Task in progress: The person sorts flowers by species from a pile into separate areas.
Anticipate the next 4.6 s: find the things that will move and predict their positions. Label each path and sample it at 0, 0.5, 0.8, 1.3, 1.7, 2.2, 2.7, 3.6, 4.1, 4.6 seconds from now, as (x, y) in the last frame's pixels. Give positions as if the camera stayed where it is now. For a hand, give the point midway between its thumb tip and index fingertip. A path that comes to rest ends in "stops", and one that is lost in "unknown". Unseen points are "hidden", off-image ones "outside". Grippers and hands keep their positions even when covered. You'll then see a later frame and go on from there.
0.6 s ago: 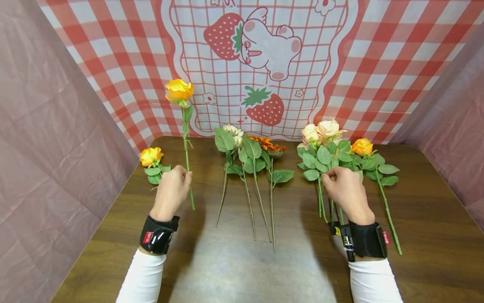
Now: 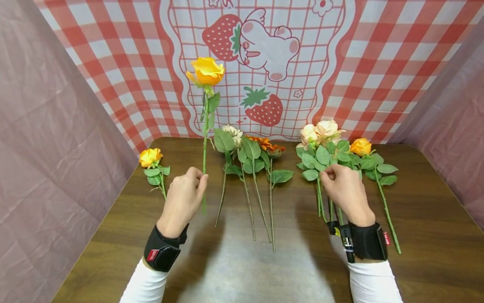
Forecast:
long-stemmed yellow-orange rose: (206, 114) (224, 113) (230, 113) (252, 115) (271, 123) (305, 106) (377, 105) (361, 157) (357, 158) (357, 158)
left hand: (209, 177) (220, 183) (224, 186) (240, 195) (254, 204) (254, 200) (231, 185) (220, 179) (222, 180) (213, 175)
right hand: (326, 173) (314, 173) (298, 180) (261, 189) (256, 196) (293, 177) (357, 163) (371, 197) (369, 193) (368, 192)

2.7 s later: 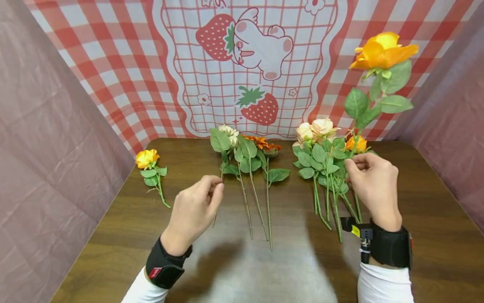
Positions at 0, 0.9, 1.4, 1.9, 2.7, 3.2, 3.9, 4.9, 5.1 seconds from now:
long-stemmed yellow-orange rose: (370, 103) (356, 155) (351, 155) stops
short-stemmed yellow-orange rose: (153, 172) (153, 172) (153, 172) (153, 172) (153, 172) (160, 164) (194, 128) (269, 146) (264, 142)
left hand: (226, 184) (215, 179) (217, 180) (208, 175) (166, 196) (170, 189) (198, 168) (250, 196) (251, 196)
right hand: (351, 161) (366, 194) (365, 190) (363, 189) (358, 183) (355, 184) (329, 174) (257, 195) (254, 192)

